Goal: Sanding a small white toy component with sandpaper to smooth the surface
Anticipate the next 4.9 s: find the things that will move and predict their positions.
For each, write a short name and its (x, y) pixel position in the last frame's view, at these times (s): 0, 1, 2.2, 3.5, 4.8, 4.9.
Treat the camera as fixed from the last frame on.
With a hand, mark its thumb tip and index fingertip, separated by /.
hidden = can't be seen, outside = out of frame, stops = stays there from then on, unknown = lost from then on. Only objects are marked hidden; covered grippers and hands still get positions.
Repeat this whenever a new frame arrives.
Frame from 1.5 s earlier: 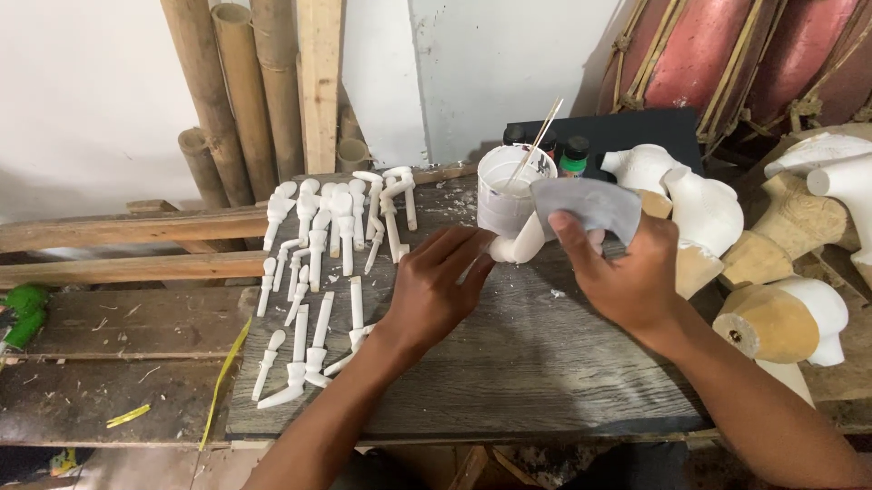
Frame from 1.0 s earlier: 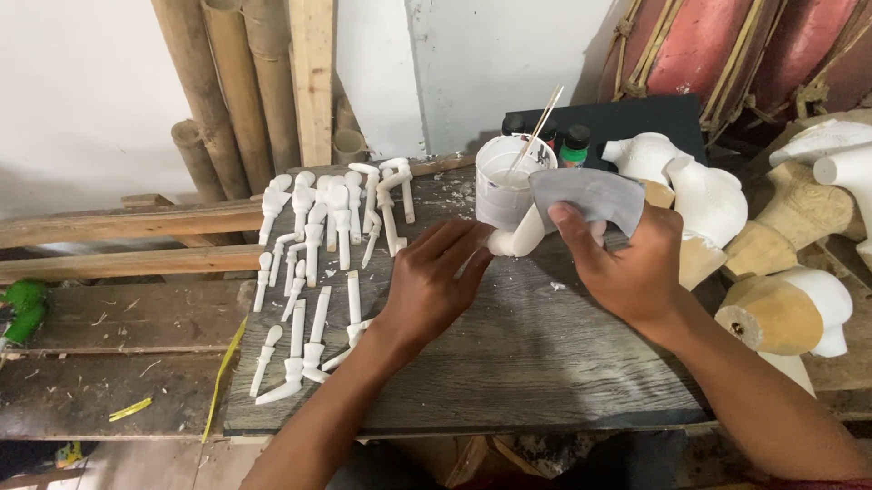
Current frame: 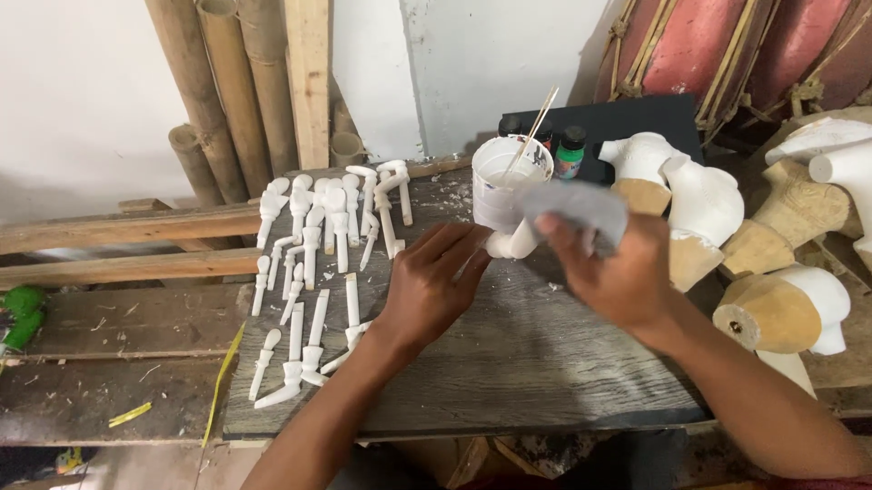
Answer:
gray sandpaper sheet: (575, 207) (561, 221) (577, 203) (550, 221) (578, 199) (557, 216)
left hand: (486, 244)/(492, 238) (486, 242)/(495, 237) (499, 257)/(495, 248) (506, 269)/(503, 254) stops
right hand: (531, 212)/(557, 222) (526, 226)/(552, 239) (529, 234)/(560, 251) (505, 231)/(554, 252) (536, 201)/(574, 226) (530, 218)/(560, 235)

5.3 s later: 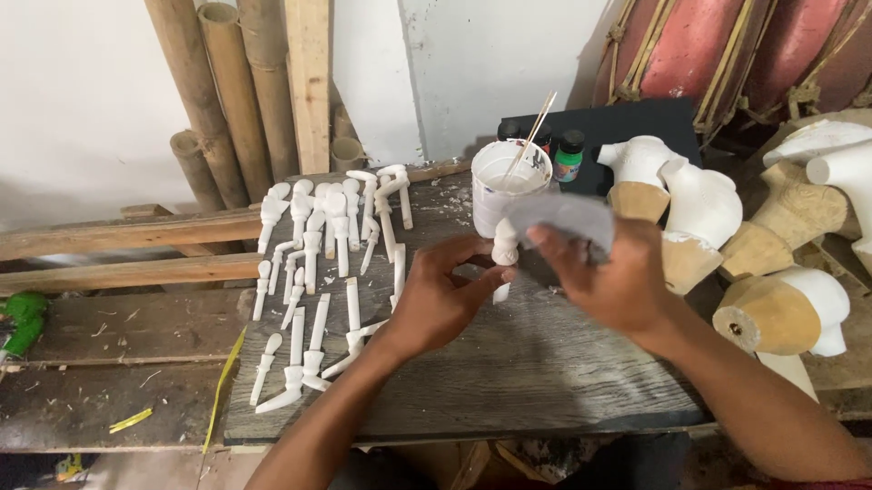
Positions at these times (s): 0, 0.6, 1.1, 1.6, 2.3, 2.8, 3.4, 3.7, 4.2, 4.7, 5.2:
gray sandpaper sheet: (563, 216) (570, 213) (563, 218) (562, 217) (581, 200) (570, 211) (576, 206) (581, 201) (562, 222) (563, 217) (576, 205)
right hand: (533, 219)/(546, 223) (529, 236)/(564, 258) (525, 228)/(549, 244) (530, 226)/(573, 253) (548, 202)/(579, 217) (526, 224)/(551, 237) (537, 229)/(577, 258) (547, 206)/(574, 236) (537, 232)/(575, 253) (543, 226)/(577, 256) (541, 232)/(581, 260)

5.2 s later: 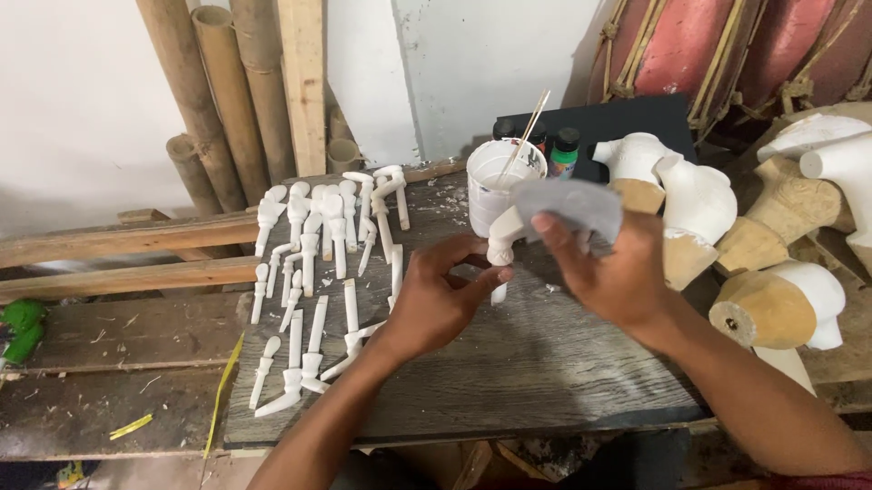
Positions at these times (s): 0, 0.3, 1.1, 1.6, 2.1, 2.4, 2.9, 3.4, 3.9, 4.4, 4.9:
gray sandpaper sheet: (570, 204) (565, 208) (565, 212) (550, 224) (560, 212) (554, 217) (564, 210) (570, 202) (560, 215) stops
right hand: (535, 232)/(576, 259) (528, 222)/(549, 232) (539, 219)/(573, 244) (525, 232)/(566, 257) (527, 222)/(544, 236) (530, 225)/(565, 249) (530, 222)/(563, 240) (541, 209)/(579, 231) (527, 218)/(569, 247) (535, 226)/(574, 251) (531, 219)/(560, 234)

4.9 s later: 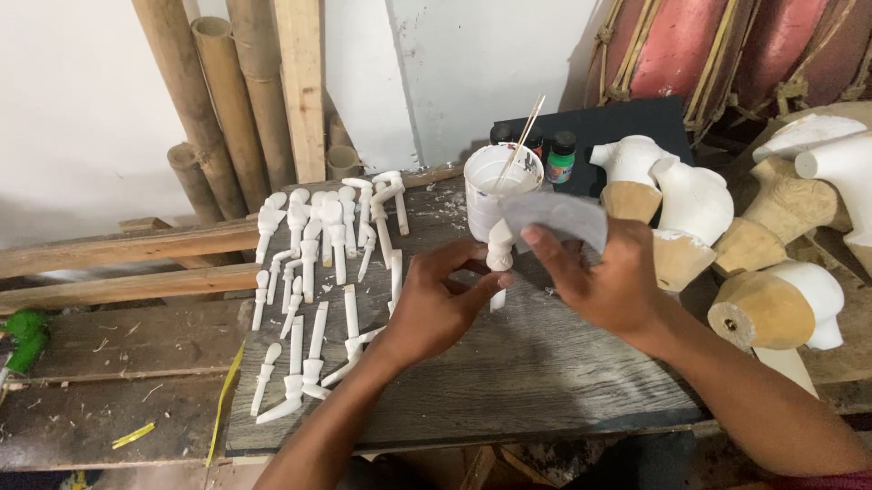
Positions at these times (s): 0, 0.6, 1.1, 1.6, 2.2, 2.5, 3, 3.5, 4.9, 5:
right hand: (526, 222)/(555, 237) (523, 227)/(568, 257) (515, 229)/(546, 263) (538, 217)/(576, 246) (527, 222)/(569, 253) (518, 221)/(549, 247) (519, 219)/(554, 235) (537, 204)/(572, 226) (526, 230)/(566, 252) (523, 223)/(555, 245)

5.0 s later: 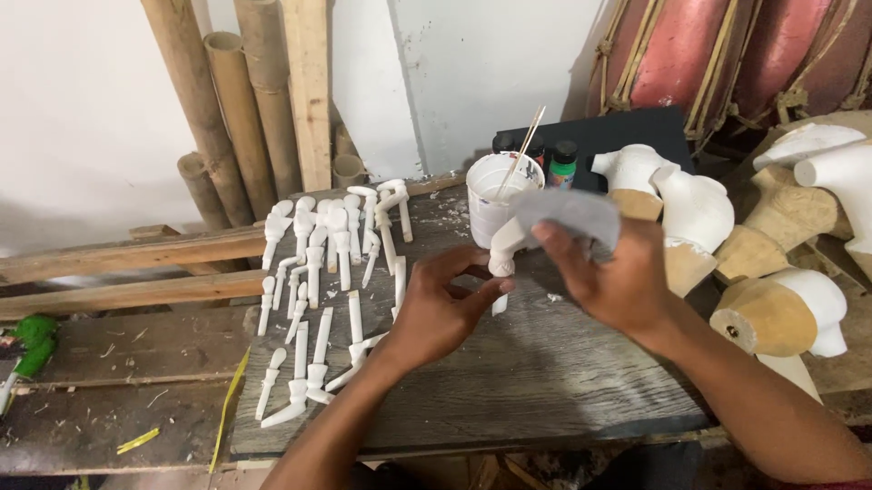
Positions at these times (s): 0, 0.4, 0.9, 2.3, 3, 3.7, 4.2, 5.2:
gray sandpaper sheet: (568, 212) (566, 212) (569, 213) (558, 223) (564, 215) (558, 221) (552, 228) (566, 215)
right hand: (523, 229)/(555, 251) (532, 241)/(571, 267) (520, 224)/(554, 250) (516, 233)/(552, 253) (527, 247)/(567, 268) (521, 234)/(560, 255) (531, 234)/(573, 262) (524, 220)/(569, 249)

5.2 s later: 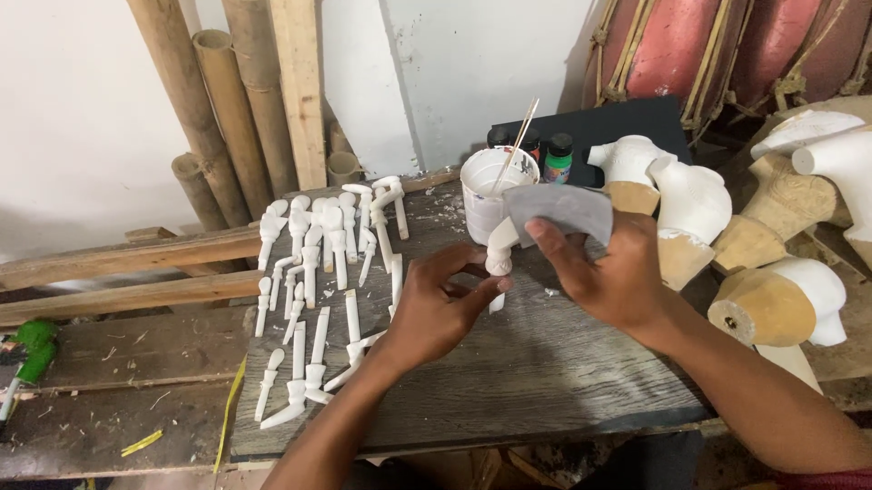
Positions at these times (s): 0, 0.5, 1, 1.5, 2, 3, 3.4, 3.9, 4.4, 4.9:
gray sandpaper sheet: (560, 210) (558, 212) (546, 225) (553, 216) (545, 226) (554, 212) (545, 225) (553, 214) (562, 208) (553, 221)
right hand: (517, 216)/(564, 244) (512, 222)/(557, 247) (526, 238)/(569, 259) (519, 230)/(558, 256) (514, 239)/(551, 262) (528, 224)/(566, 248) (522, 234)/(567, 261) (518, 224)/(562, 252) (525, 218)/(567, 248) (521, 231)/(563, 260)

